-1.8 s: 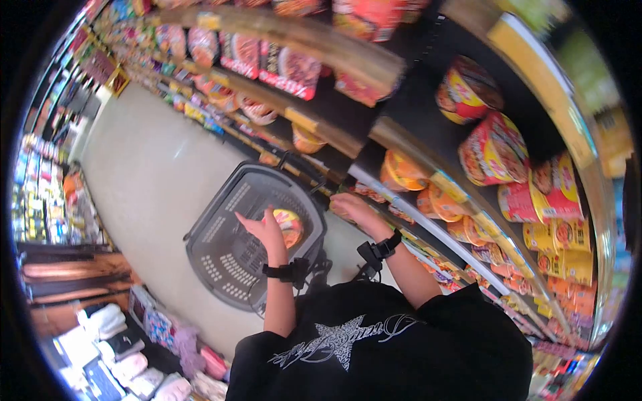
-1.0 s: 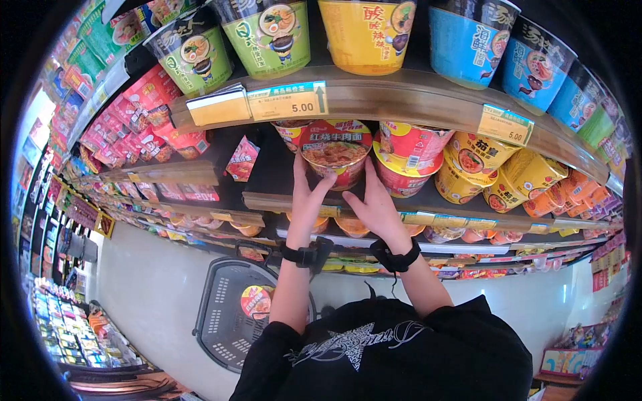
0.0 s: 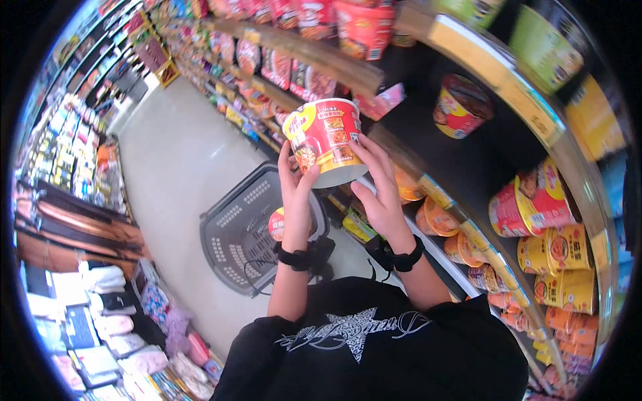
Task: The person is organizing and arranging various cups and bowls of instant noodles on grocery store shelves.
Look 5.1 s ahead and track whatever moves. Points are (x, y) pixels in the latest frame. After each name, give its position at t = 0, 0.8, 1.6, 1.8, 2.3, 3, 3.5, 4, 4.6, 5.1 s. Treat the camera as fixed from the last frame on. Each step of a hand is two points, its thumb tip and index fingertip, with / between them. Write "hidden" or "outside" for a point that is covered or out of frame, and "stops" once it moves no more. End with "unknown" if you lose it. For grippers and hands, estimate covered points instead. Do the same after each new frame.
red braised beef noodle bowl: (325, 140) (270, 183) (282, 220) (281, 225) stops
red braised beef noodle bowl: (547, 195) (547, 195) (547, 195) (547, 195) (547, 195) (547, 208) (548, 207) (433, 176) (279, 179) (259, 191)
left hand: (316, 167)/(290, 144) (261, 194)/(252, 182) (265, 210)/(266, 213) (272, 222)/(261, 223) (335, 207)/(301, 190) (541, 221)/(541, 171) (533, 239)/(527, 170) (391, 173)/(411, 164) (246, 186)/(280, 174) (236, 199)/(234, 187)
right hand: (355, 185)/(354, 146) (285, 171)/(289, 172) (287, 212)/(289, 208) (300, 211)/(306, 206) (395, 208)/(386, 202) (537, 252)/(557, 235) (527, 248)/(547, 234) (470, 224)/(476, 183) (316, 196)/(304, 163) (282, 180)/(280, 175)

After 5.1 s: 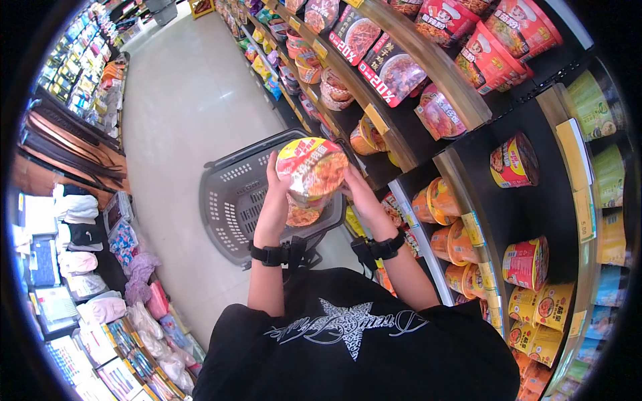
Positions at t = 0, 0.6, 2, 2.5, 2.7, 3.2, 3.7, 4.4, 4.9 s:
red braised beef noodle bowl: (312, 170) (302, 192) (317, 206) stops
red braised beef noodle bowl: (526, 264) (526, 264) (526, 264) (530, 262) (522, 256) (431, 209) (327, 176) (303, 181) (306, 189)
left hand: (286, 172)/(279, 155) (276, 186)/(286, 178) (518, 279)/(530, 254) (535, 264)/(537, 240) (524, 256)/(524, 223) (411, 196)/(424, 190) (286, 169)/(305, 163) (285, 184)/(273, 162) (288, 202)/(257, 195)
right hand: (345, 168)/(336, 159) (320, 189)/(322, 174) (518, 300)/(529, 295) (519, 295)/(541, 289) (524, 298)/(545, 283) (470, 254)/(479, 222) (376, 206)/(374, 171) (338, 195)/(337, 168) (383, 226)/(385, 196)

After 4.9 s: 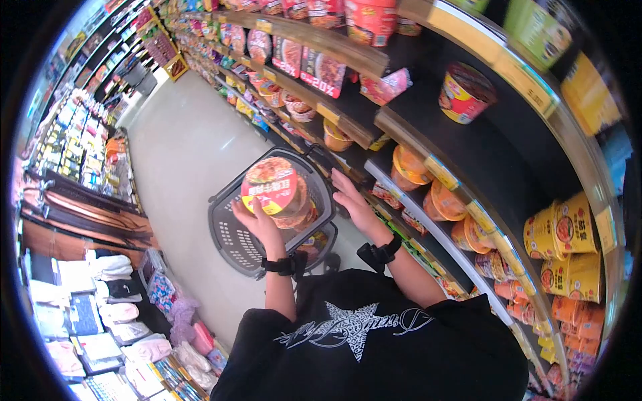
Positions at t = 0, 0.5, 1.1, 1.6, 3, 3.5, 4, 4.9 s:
red braised beef noodle bowl: (272, 187) (298, 210) (275, 193) (276, 182) (282, 160) (278, 174) (283, 175) (298, 173)
red braised beef noodle bowl: (465, 93) (465, 93) (466, 97) (458, 97) (477, 120) (491, 125) (526, 169) (530, 161)
left hand: (253, 199)/(233, 201) (362, 199)/(317, 193) (277, 207)/(267, 195) (282, 199)/(272, 187) (283, 175)/(279, 164) (272, 184)/(259, 176) (268, 183)/(272, 176) (282, 182)/(287, 176)
right hand: (335, 195)/(334, 171) (433, 226)/(435, 199) (507, 119)/(500, 123) (485, 103)/(486, 110) (507, 94)/(510, 89) (525, 111)/(528, 108) (532, 175)/(534, 161) (320, 198)/(332, 163)

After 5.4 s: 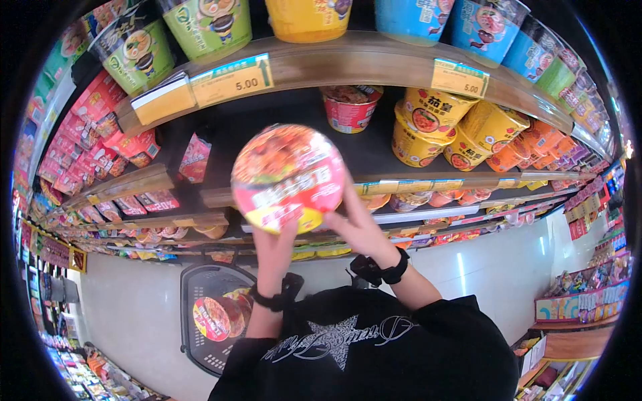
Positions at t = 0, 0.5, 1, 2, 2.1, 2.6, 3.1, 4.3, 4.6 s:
red braised beef noodle bowl: (214, 319) (214, 319) (214, 319) (214, 319) (214, 319) (202, 311) (233, 206) (341, 92) (341, 92)
red braised beef noodle bowl: (288, 179) (352, 157) (358, 130) (353, 144) stops
left hand: (293, 220)/(270, 196) (344, 198)/(325, 168) (356, 203)/(342, 165) (241, 312)/(230, 295) (226, 335)/(217, 321) (208, 331)/(199, 326) (230, 271)/(187, 235) (346, 223)/(342, 181) (295, 247)/(288, 219)
right hand: (320, 216)/(333, 160) (353, 191)/(412, 135) (352, 165)/(374, 120) (235, 267)/(225, 249) (229, 285)/(219, 270) (215, 301)/(207, 288) (259, 258)/(271, 183) (371, 138)/(371, 114) (347, 135)/(346, 101)

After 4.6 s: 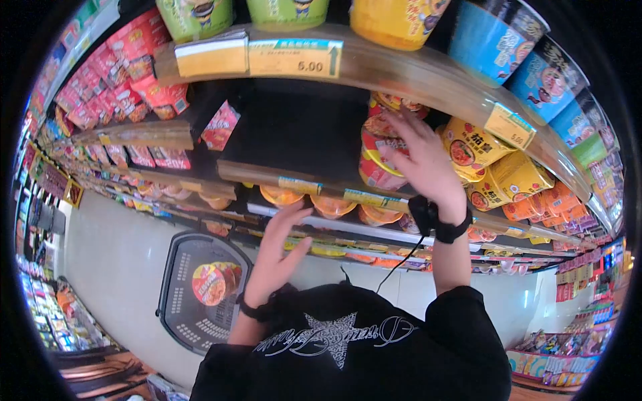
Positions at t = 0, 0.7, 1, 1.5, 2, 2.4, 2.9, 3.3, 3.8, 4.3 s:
red braised beef noodle bowl: (211, 284) (211, 284) (211, 284) (206, 285) (188, 257) (286, 205) (416, 167) (413, 137) (407, 126) (407, 126)
red braised beef noodle bowl: (229, 278) (229, 278) (229, 278) (229, 278) (229, 278) (229, 278) (229, 278) (229, 278) (229, 278) (210, 280)
left hand: (306, 244)/(307, 214) (265, 359)/(260, 362) (247, 325)/(238, 321) (205, 299)/(203, 297) (192, 284)/(174, 274) (301, 274)/(279, 232) (397, 225)/(385, 169) (399, 165)/(371, 117) (291, 194)/(273, 165) (213, 286)/(205, 287)
right hand: (389, 147)/(396, 113) (351, 202)/(341, 185) (265, 265)/(256, 261) (225, 284)/(218, 268) (217, 259)/(208, 240) (329, 252)/(348, 178) (429, 221)/(460, 175) (421, 174)/(459, 141) (349, 205)/(349, 196) (219, 268)/(217, 261)

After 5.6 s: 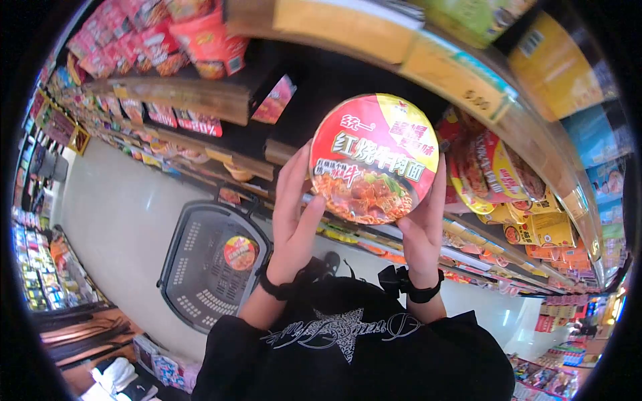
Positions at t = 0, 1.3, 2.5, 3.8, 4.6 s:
red braised beef noodle bowl: (374, 158) (407, 143) stops
red braised beef noodle bowl: (240, 253) (222, 252) (300, 152) (323, 101) (343, 116)
left hand: (316, 196)/(299, 149) (213, 263)/(219, 263) (271, 191)/(242, 138) (291, 126)/(288, 91) (212, 255)/(216, 252)
right hand: (397, 220)/(435, 157) (233, 242)/(236, 243) (339, 196)/(363, 154) (326, 151)/(350, 122) (217, 228)/(224, 230)

